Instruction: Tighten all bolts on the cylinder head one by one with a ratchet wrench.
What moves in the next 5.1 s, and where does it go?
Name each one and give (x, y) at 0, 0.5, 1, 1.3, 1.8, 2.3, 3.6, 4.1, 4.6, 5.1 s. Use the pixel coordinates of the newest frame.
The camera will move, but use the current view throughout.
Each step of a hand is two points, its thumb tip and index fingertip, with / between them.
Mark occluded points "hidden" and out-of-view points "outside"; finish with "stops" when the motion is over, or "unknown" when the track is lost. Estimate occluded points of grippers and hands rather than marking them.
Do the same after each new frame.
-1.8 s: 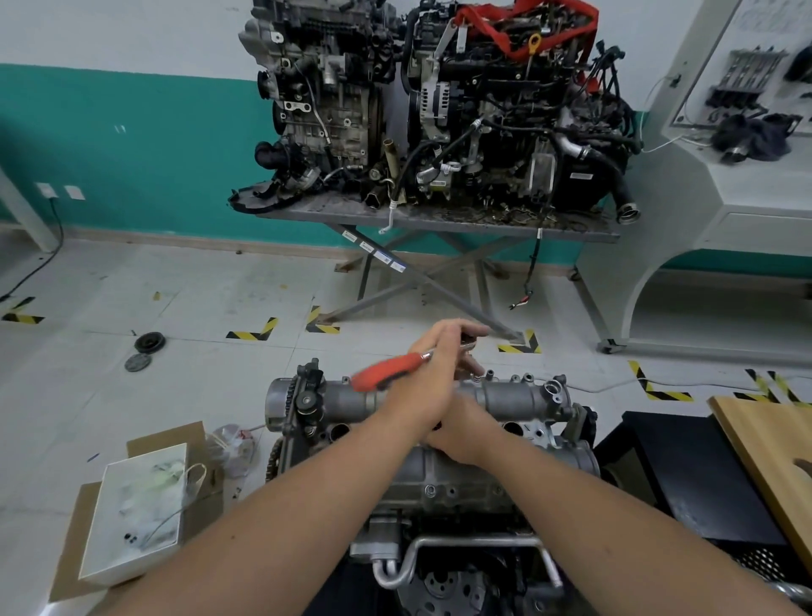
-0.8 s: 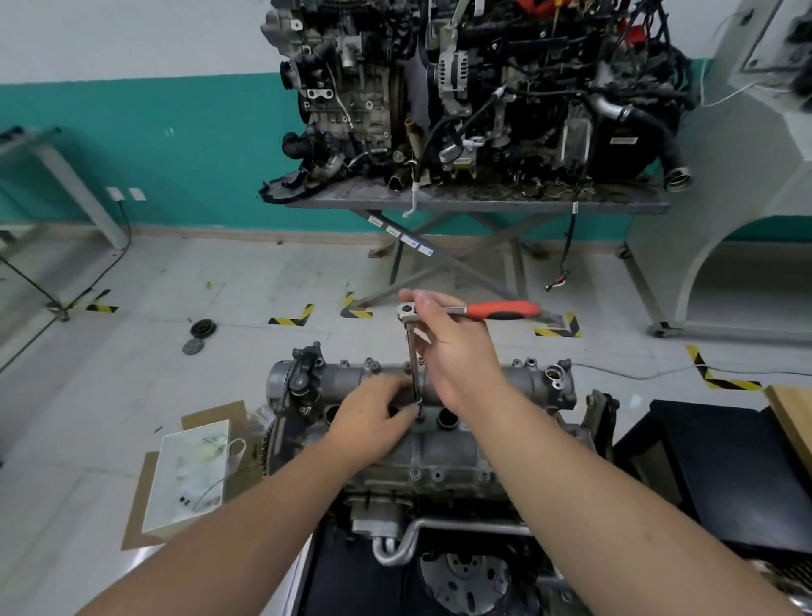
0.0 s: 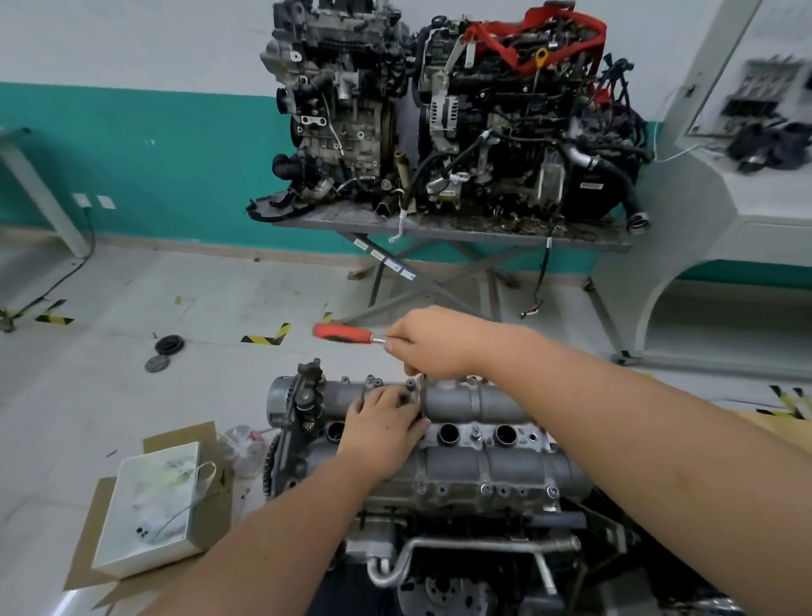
red-handled ratchet wrench with extension: (373, 339) (484, 346) (410, 377) (380, 339) (470, 361) (386, 365) (393, 358) (387, 351) (449, 325) (420, 391)
left hand: (425, 417)/(416, 418) (424, 417)/(412, 430) (428, 414)/(417, 432) (424, 411)/(411, 428) (424, 415)/(409, 430) (420, 415)/(411, 419) (423, 413)/(415, 416) (424, 416)/(411, 424) (426, 417)/(413, 428) (406, 417)/(406, 414)
right hand: (385, 338)/(396, 358) (439, 313)/(414, 315) (412, 351)/(409, 340) (391, 337)/(413, 355) (417, 324)/(398, 321) (394, 355)/(401, 342) (403, 360)/(408, 331) (400, 353)/(410, 353) (412, 343)/(409, 347) (391, 357)/(388, 343)

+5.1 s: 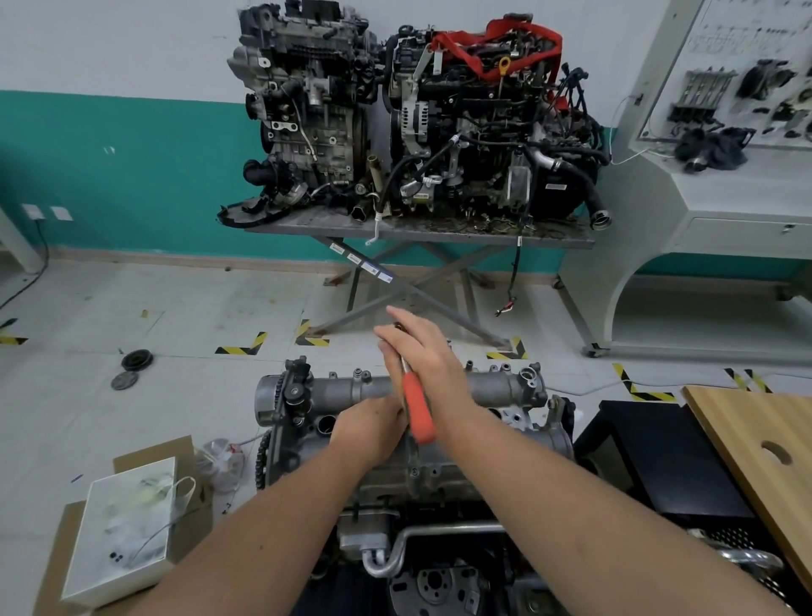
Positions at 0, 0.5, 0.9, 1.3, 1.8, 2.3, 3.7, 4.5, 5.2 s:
red-handled ratchet wrench with extension: (410, 377) (371, 325) (428, 309) (434, 359) (372, 349) (448, 316) (397, 308) (382, 342) (386, 314)
left hand: (396, 406)/(395, 405) (412, 400)/(399, 417) stops
right hand: (382, 342)/(378, 330) (377, 318)/(400, 337) (401, 322)/(405, 324) (402, 329)/(393, 311) (375, 350)/(377, 312) (405, 319)/(402, 321) (402, 316)/(397, 333) (389, 342)/(398, 313) (401, 315)/(413, 332)

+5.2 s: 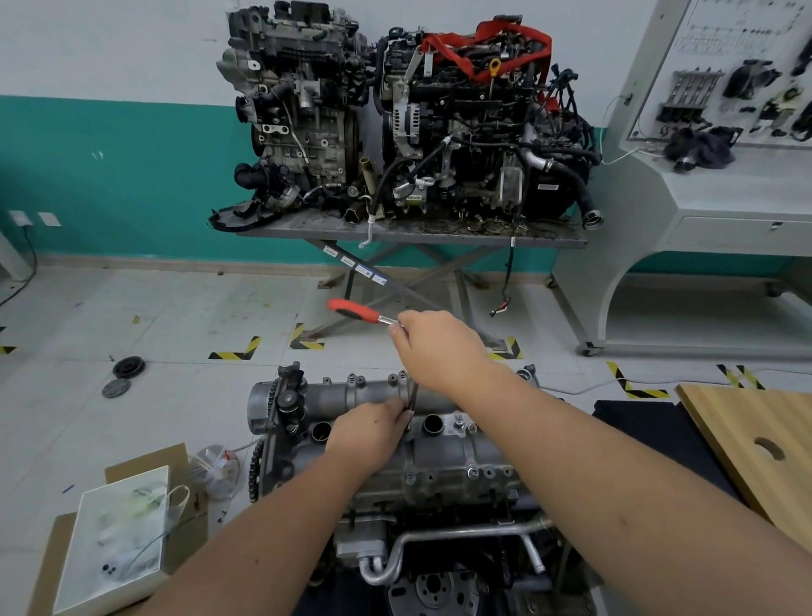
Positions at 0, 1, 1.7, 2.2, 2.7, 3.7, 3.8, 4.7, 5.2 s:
red-handled ratchet wrench with extension: (379, 319) (384, 372) (381, 386) (364, 346) (366, 381) (472, 361) (458, 331) (347, 359) (345, 366)
left hand: (407, 407)/(394, 421) (403, 402)/(402, 382) (411, 409)/(402, 415) (409, 409)/(397, 414) (409, 410)/(399, 415) (412, 410)/(402, 409) (412, 411)/(401, 408) (411, 416)/(394, 416) (409, 413)/(398, 419)
right hand: (394, 320)/(407, 337) (390, 333)/(384, 344) (371, 366)/(399, 370) (394, 344)/(403, 345) (358, 364)/(379, 369) (429, 318)/(387, 333) (408, 321)/(392, 344) (357, 383)/(349, 384) (371, 377)/(359, 358)

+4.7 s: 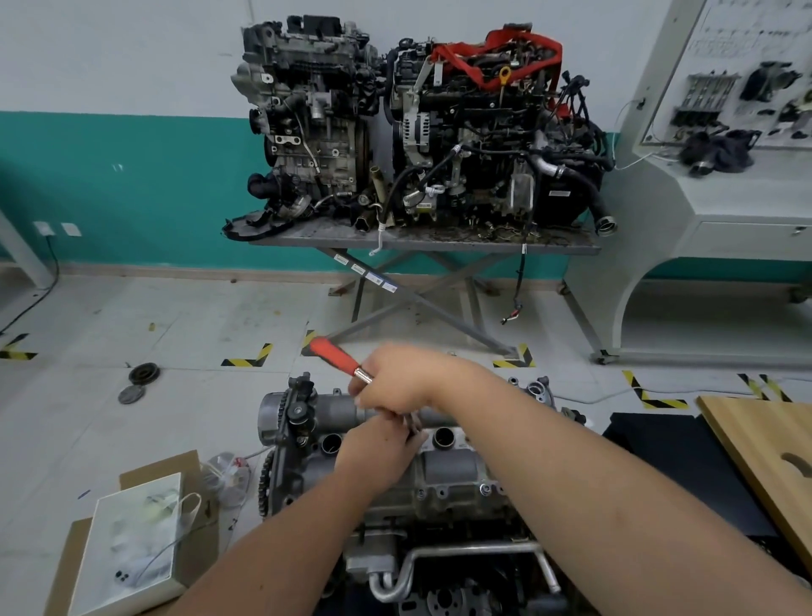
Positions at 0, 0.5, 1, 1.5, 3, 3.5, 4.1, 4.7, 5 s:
red-handled ratchet wrench with extension: (357, 371) (355, 378) (354, 382) (357, 384) (339, 409) (431, 386) (381, 335) (393, 344) (388, 350)
right hand: (367, 396)/(359, 397) (381, 390)/(369, 370) (354, 386)/(358, 386) (395, 374)/(376, 375) (374, 376)/(369, 391) (387, 345)/(383, 360) (384, 338)/(379, 357) (411, 371)/(390, 362) (416, 381)/(384, 369)

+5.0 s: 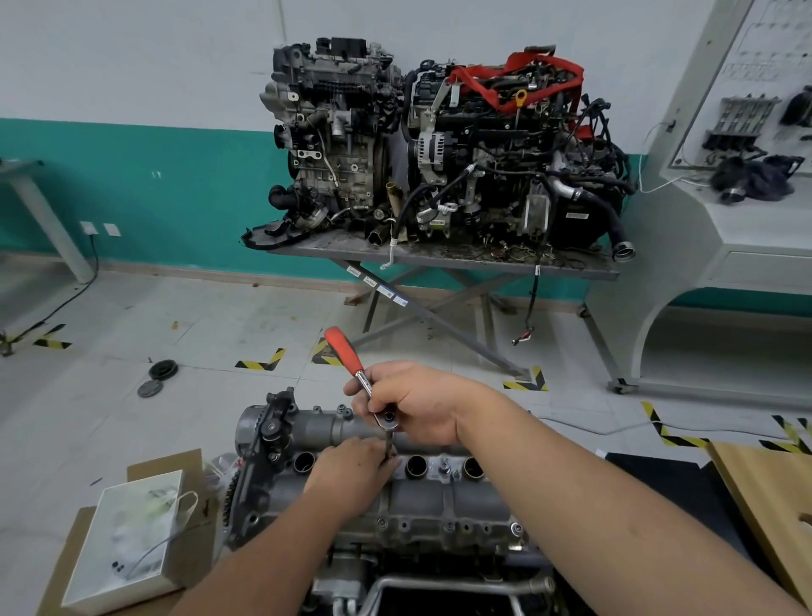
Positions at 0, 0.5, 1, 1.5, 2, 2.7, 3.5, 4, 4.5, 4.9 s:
red-handled ratchet wrench with extension: (360, 375) (354, 373) (367, 357) (415, 338) (479, 329) (459, 334) (451, 410) (413, 360) (488, 382) (420, 403)
left hand: (399, 452)/(387, 457) (391, 454)/(378, 447) (394, 449)/(382, 461) (416, 441)/(398, 450) (473, 441)/(452, 457) (456, 442)/(435, 458) (440, 451)/(440, 457) (449, 453)/(436, 467) (446, 449)/(437, 464) (449, 449)/(442, 462)
right hand: (374, 412)/(345, 397) (359, 402)/(342, 408) (381, 382)/(358, 383) (393, 355)/(403, 364) (462, 339)/(475, 346) (441, 344)/(452, 352) (422, 380)/(410, 362) (426, 358)/(445, 378) (445, 357)/(430, 350) (446, 387)/(423, 365)

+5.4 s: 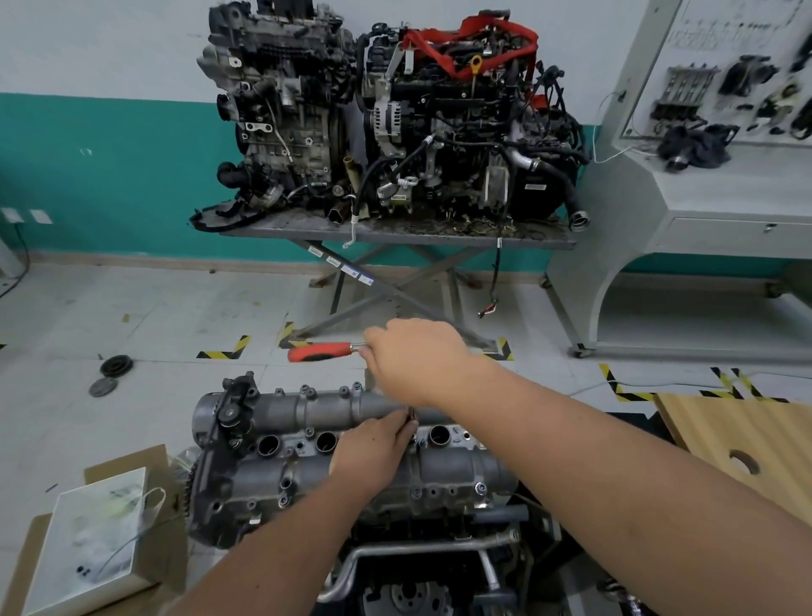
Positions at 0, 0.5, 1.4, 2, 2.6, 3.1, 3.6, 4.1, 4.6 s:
red-handled ratchet wrench with extension: (351, 348) (447, 343) (368, 344) (390, 396) (359, 376) (462, 353) (376, 376) (373, 331) (420, 389)
right hand: (362, 340)/(377, 342) (394, 330)/(403, 339) (377, 340)/(395, 361) (398, 366)/(376, 349) (375, 364)/(361, 339) (407, 331)/(403, 338) (389, 369)/(381, 335) (389, 334)/(398, 357) (402, 356)/(392, 327)

